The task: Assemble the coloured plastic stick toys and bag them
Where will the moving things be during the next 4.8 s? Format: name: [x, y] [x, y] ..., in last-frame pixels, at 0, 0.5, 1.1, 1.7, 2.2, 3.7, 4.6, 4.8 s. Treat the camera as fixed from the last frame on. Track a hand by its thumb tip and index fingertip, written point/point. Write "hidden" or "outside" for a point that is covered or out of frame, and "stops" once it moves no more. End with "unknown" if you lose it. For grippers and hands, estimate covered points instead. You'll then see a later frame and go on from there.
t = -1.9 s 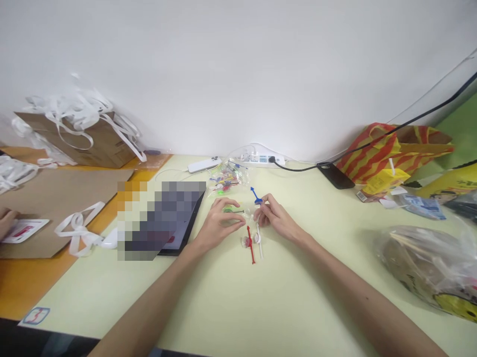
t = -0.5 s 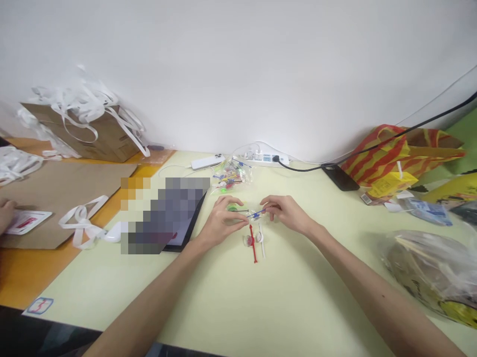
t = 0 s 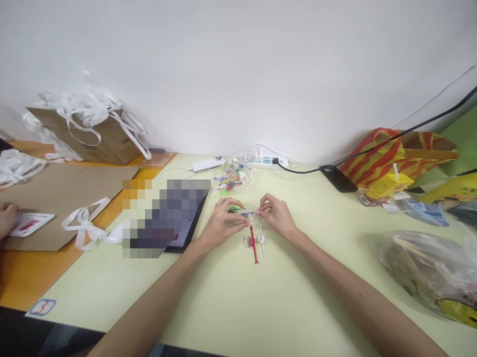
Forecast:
small clear plastic bag: [245, 212] [245, 213] [246, 213] [249, 215] [249, 214] [242, 218] [252, 220] [256, 225]
blue stick toy: [247, 214] [245, 216] [245, 218] [247, 219] [244, 219] [234, 225] [238, 229] [241, 232]
white stick toy: [262, 238] [262, 238] [262, 239] [279, 237] [292, 215] [244, 223] hidden hidden
red stick toy: [253, 243] [253, 243] [253, 243] [253, 243] [253, 243] [253, 243] [285, 225] [278, 222]
green stick toy: [234, 209] [234, 210] [232, 210] [233, 210] [233, 210] [233, 212] [236, 214] [241, 219]
left hand: [248, 225]/[249, 223] [248, 225]/[250, 223] [248, 225]/[250, 224] [247, 222]/[248, 223] [248, 224]/[250, 224] [249, 226]/[250, 226] [251, 231]/[253, 233] [256, 236]/[258, 238]
right hand: [256, 212]/[261, 209] [251, 214]/[257, 212] [262, 247]/[264, 237] [296, 238]/[296, 245] [311, 221]/[308, 226] [253, 220]/[254, 220] [300, 229]/[299, 233] [293, 221]/[292, 225]

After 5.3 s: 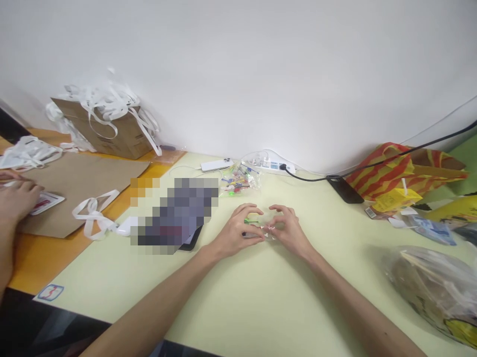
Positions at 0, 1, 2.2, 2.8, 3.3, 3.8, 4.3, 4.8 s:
small clear plastic bag: [262, 229] [259, 235] [269, 250] [272, 253] [275, 253] [275, 262] [273, 273] [274, 271]
blue stick toy: [247, 235] [245, 244] [277, 267] [280, 268] [283, 265] [287, 272] [283, 285] [284, 284]
white stick toy: hidden [259, 238] [280, 253] [281, 252] [284, 251] [286, 256] [282, 267] [283, 265]
red stick toy: [270, 228] [257, 228] [271, 249] [271, 249] [274, 249] [275, 255] [272, 265] [274, 262]
green stick toy: [250, 222] [249, 231] [262, 258] [264, 260] [267, 259] [270, 267] [265, 278] [267, 275]
yellow stick toy: hidden hidden [255, 255] [256, 259] [259, 259] [262, 268] [257, 276] [259, 274]
black stick toy: hidden [251, 238] [269, 261] [271, 263] [275, 261] [277, 267] [273, 278] [275, 275]
left hand: [264, 239]/[266, 241] [253, 216]/[255, 217] [266, 222]/[261, 227] [266, 221]/[260, 224] [259, 221]/[266, 226] [271, 230]/[258, 223] [274, 241]/[270, 229] [272, 239]/[268, 228]
right hand: [265, 227]/[267, 231] [288, 232]/[286, 222] [291, 229]/[288, 227] [294, 231]/[288, 226] [299, 229]/[289, 232] [290, 233]/[291, 225] [280, 240]/[278, 248] [280, 242]/[278, 246]

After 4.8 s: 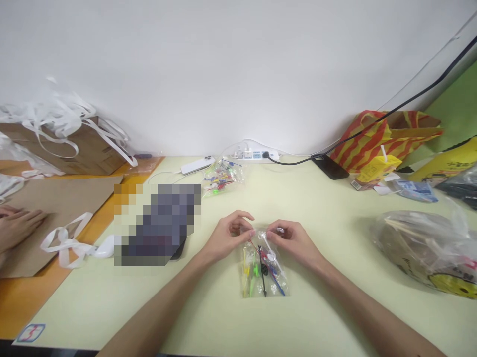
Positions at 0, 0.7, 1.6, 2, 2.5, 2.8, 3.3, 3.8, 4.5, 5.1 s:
small clear plastic bag: [263, 265] [259, 276] [257, 281] [255, 275] [260, 240] [237, 223] [230, 203] [248, 222] [252, 224] [255, 223]
blue stick toy: [274, 276] [270, 286] [267, 293] [266, 285] [267, 256] [231, 233] hidden hidden [239, 233] [241, 228]
white stick toy: [271, 257] [270, 268] [269, 274] [268, 267] [273, 241] [242, 223] [243, 224] [244, 225] [246, 231] [249, 229]
red stick toy: [263, 255] [261, 263] [260, 269] [260, 265] [266, 235] [241, 214] [232, 199] [238, 209] [247, 221] [251, 219]
green stick toy: [256, 271] [250, 280] [249, 283] [249, 275] [256, 241] [232, 219] [233, 217] [235, 215] [238, 219] [242, 216]
yellow stick toy: [247, 271] [242, 279] [240, 281] [240, 273] [251, 238] hidden hidden hidden hidden hidden
black stick toy: [264, 269] [259, 280] [257, 283] [257, 276] [261, 244] [233, 225] hidden hidden hidden [242, 221]
left hand: [257, 233]/[253, 223] [260, 244]/[263, 230] [259, 247]/[264, 235] [254, 242]/[257, 227] [231, 211]/[228, 206] [216, 202]/[217, 199] [235, 216]/[239, 209] [242, 218]/[243, 209] [246, 240]/[249, 206] [245, 234]/[252, 204]
right hand: [266, 234]/[266, 238] [265, 245]/[264, 247] [266, 250]/[267, 251] [270, 245]/[270, 247] [279, 226]/[281, 227] [253, 213]/[259, 213] [279, 216]/[279, 214] [277, 223]/[273, 222] [270, 229]/[278, 231] [280, 222]/[277, 215]

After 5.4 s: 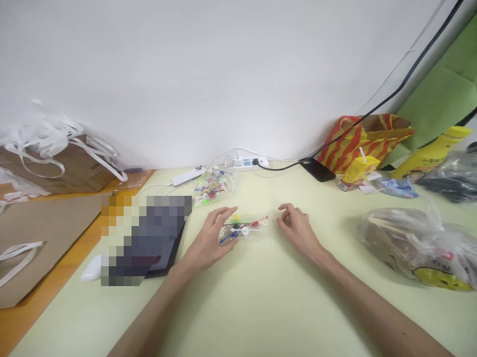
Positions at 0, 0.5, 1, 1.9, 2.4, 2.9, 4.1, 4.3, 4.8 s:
small clear plastic bag: [246, 228] [251, 224] [230, 211] [241, 210] [242, 214] [243, 212] [241, 213] [239, 211] [241, 204]
blue stick toy: [234, 234] [251, 229] [252, 244] stops
white stick toy: [245, 232] [264, 237] [271, 253] stops
red stick toy: [255, 224] [273, 228] [271, 244] stops
green stick toy: [243, 218] [257, 224] [259, 234] stops
yellow stick toy: [236, 217] [264, 222] [268, 230] stops
black stick toy: [238, 225] [258, 229] [263, 242] stops
left hand: [233, 237]/[237, 209] [239, 231]/[273, 203] [216, 221]/[234, 185] [235, 224]/[232, 199] [248, 221]/[248, 205] [229, 206]/[235, 194] [228, 229]/[230, 209] [227, 232]/[228, 210] [228, 234]/[232, 213]
right hand: [281, 220]/[278, 214] [288, 215]/[286, 209] [283, 212]/[280, 216] [271, 232]/[263, 228] [271, 237]/[263, 223] [273, 230]/[267, 221] [255, 214]/[258, 217] [257, 210]/[259, 215] [259, 194]/[262, 202]

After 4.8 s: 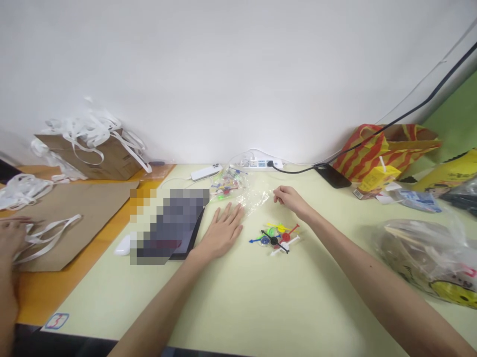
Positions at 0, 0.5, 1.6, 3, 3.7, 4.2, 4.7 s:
small clear plastic bag: [256, 200] [258, 200] [245, 210] [231, 219] stops
blue stick toy: [264, 240] [264, 240] [264, 240] [262, 240] [264, 240] [266, 240] [267, 261]
yellow stick toy: [281, 229] [281, 229] [281, 229] [284, 226] [281, 233] [286, 238] [294, 244]
left hand: [242, 227]/[247, 209] [237, 220]/[240, 223] [246, 228]/[249, 213] [265, 246]/[268, 241] [260, 237]/[263, 233] [256, 238]/[255, 240] [257, 237]/[260, 239]
right hand: [273, 193]/[276, 201] [279, 192]/[279, 194] [262, 208]/[264, 211] [290, 230]/[286, 233] [280, 254]/[280, 257] [274, 254]/[266, 238] [282, 239]/[272, 237]

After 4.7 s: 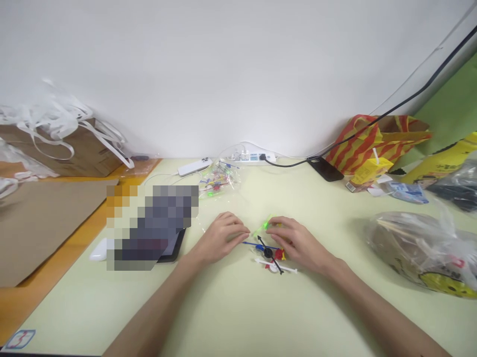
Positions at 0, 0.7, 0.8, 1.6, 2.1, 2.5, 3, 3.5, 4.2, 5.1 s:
blue stick toy: [259, 247] [259, 247] [259, 247] [259, 247] [259, 247] [259, 247] [259, 247] [259, 247] [259, 247] [282, 241]
white stick toy: [274, 267] [274, 267] [274, 267] [274, 267] [274, 267] [274, 267] [274, 267] [274, 267] [274, 267] [301, 272]
green stick toy: [265, 225] [263, 230] [263, 230] [263, 233] [265, 228] [259, 237] [261, 237] [262, 238] [251, 228] [240, 220]
left hand: [248, 236]/[251, 237] [258, 246]/[267, 238] [259, 248]/[266, 243] [262, 249]/[267, 248] [255, 240]/[264, 227] [255, 237]/[259, 239] [259, 242]/[259, 239] [258, 243]/[261, 241] [252, 235]/[251, 237] [246, 224]/[243, 222]
right hand: [274, 237]/[264, 235] [272, 241]/[260, 242] [272, 241]/[259, 242] [272, 231]/[266, 233] [271, 229]/[270, 228] [265, 248]/[260, 235] [265, 246]/[262, 238] [265, 248]/[261, 239] [268, 244]/[264, 236] [284, 239]/[287, 247]

